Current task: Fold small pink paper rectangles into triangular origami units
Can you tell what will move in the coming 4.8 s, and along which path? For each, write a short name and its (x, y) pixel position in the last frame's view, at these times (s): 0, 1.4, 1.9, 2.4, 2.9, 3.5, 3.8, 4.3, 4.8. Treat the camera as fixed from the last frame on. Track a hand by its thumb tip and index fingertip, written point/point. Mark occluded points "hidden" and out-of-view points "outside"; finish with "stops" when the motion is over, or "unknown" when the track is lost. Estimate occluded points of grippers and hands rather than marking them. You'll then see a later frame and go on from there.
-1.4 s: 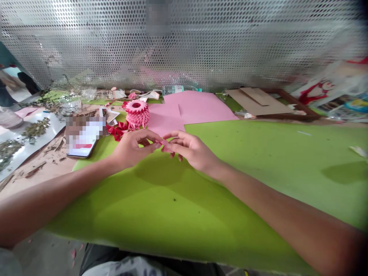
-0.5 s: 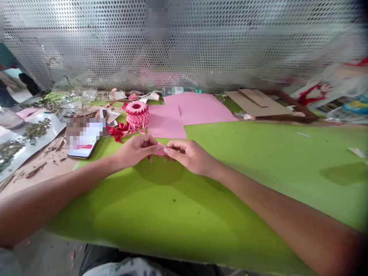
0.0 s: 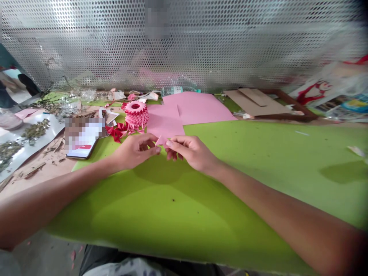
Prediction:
small folded pink paper piece: (162, 142) (164, 144) (164, 145) (160, 150) (161, 153) (159, 152) stops
left hand: (161, 149)/(160, 147) (159, 151)/(151, 158) (156, 150)/(156, 151) (159, 150)/(155, 156) (158, 155)/(154, 159) (160, 154)/(157, 158) (160, 149)/(156, 157) (158, 151)/(155, 156) (160, 151)/(153, 158)
right hand: (165, 143)/(166, 153) (165, 144)/(169, 153) (167, 144)/(167, 153) (165, 148)/(164, 147) (164, 151)/(165, 158) (162, 152)/(163, 152) (163, 151)/(164, 153) (161, 151)/(164, 155) (162, 147)/(167, 155)

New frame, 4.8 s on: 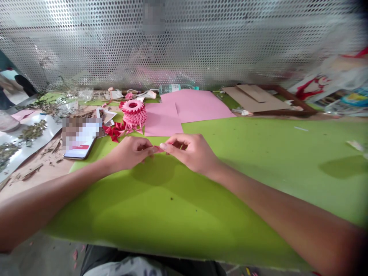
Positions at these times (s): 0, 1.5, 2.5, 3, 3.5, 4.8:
small folded pink paper piece: (158, 149) (157, 146) (158, 146) (157, 141) (156, 146) (157, 145)
left hand: (158, 150)/(152, 157) (157, 142)/(152, 153) (154, 143)/(148, 147) (156, 141)/(147, 156) (159, 146)/(150, 158) (159, 150)/(156, 145)
right hand: (160, 146)/(165, 154) (166, 152)/(161, 149) (162, 149)/(164, 141) (164, 144)/(165, 137) (162, 143)/(166, 145) (162, 143)/(163, 148)

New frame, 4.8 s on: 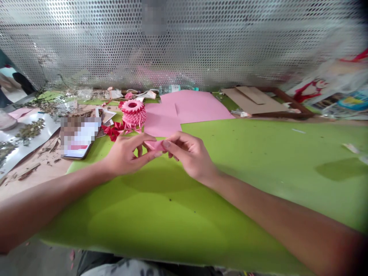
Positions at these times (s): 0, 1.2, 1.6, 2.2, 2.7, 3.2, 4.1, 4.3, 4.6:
small folded pink paper piece: (156, 146) (159, 146) (158, 147) (157, 152) (155, 155) (156, 147) (158, 148) (157, 151) (158, 153)
left hand: (158, 151)/(155, 146) (152, 146)/(162, 145) (153, 146)/(162, 146) (150, 151)/(163, 156) (149, 150)/(159, 157) (153, 149)/(157, 147) (151, 154)/(155, 153) (150, 156)/(154, 153) (153, 157)/(156, 155)
right hand: (161, 144)/(162, 149) (163, 144)/(160, 145) (163, 145)/(159, 148) (162, 148)/(161, 154) (158, 154)/(158, 159) (161, 145)/(161, 153) (159, 147)/(161, 158) (158, 148)/(158, 158) (156, 149)/(157, 158)

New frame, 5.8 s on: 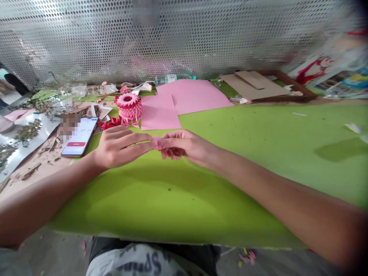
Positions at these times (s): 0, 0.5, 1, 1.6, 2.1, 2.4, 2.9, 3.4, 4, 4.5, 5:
left hand: (149, 147)/(155, 147) (148, 150)/(153, 150) (151, 149)/(154, 148) (157, 144)/(154, 137) (156, 143)/(151, 154) (158, 143)/(150, 156) (156, 139)/(148, 153) (158, 135)/(150, 150) (158, 136)/(150, 151) (152, 140)/(147, 150) (155, 140)/(152, 151)
right hand: (156, 145)/(160, 151) (154, 148)/(158, 154) (155, 145)/(156, 149) (155, 146)/(158, 152) (154, 143)/(161, 151) (153, 149)/(158, 151) (159, 148)/(154, 147) (160, 144)/(156, 144) (160, 144)/(157, 145) (157, 139)/(155, 127) (158, 138)/(158, 143)

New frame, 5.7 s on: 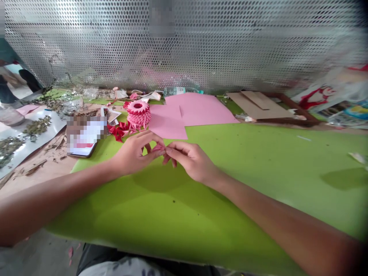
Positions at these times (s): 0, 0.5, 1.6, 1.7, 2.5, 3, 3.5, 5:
small folded pink paper piece: (162, 149) (164, 155) (163, 145) (163, 146) (164, 147) (163, 151) (166, 157) hidden
left hand: (162, 150)/(162, 148) (164, 153)/(163, 155) (163, 146)/(161, 142) (162, 146)/(160, 152) (163, 147)/(157, 159) (163, 155)/(157, 162) (164, 156)/(162, 165) (152, 148)/(148, 153)
right hand: (164, 149)/(163, 158) (166, 156)/(166, 164) (166, 149)/(166, 160) (165, 150)/(166, 159) (166, 152)/(168, 162) (162, 150)/(166, 159) (166, 148)/(169, 160) (171, 141)/(171, 131)

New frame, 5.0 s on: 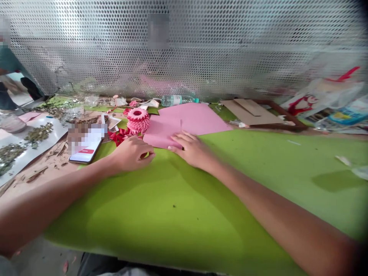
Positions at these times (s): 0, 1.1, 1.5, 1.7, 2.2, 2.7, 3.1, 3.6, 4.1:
smaller pink paper sheet: (163, 131) (170, 142) (164, 144) (161, 151) (163, 156) (162, 152) (162, 152) (162, 152) (161, 157)
left hand: (152, 154)/(148, 159) (153, 151)/(165, 150) (159, 152)/(157, 150) (157, 146)/(155, 144) (157, 147)/(156, 139) (155, 141)/(152, 135) (153, 139)/(151, 136) (152, 139)/(152, 135) (151, 143)/(151, 140)
right hand: (170, 147)/(170, 137) (186, 132)/(185, 129) (174, 147)/(168, 145) (174, 155)/(163, 150) (175, 143)/(175, 140) (178, 139)/(176, 136) (178, 139)/(176, 136) (177, 140)/(175, 137) (173, 144)/(174, 144)

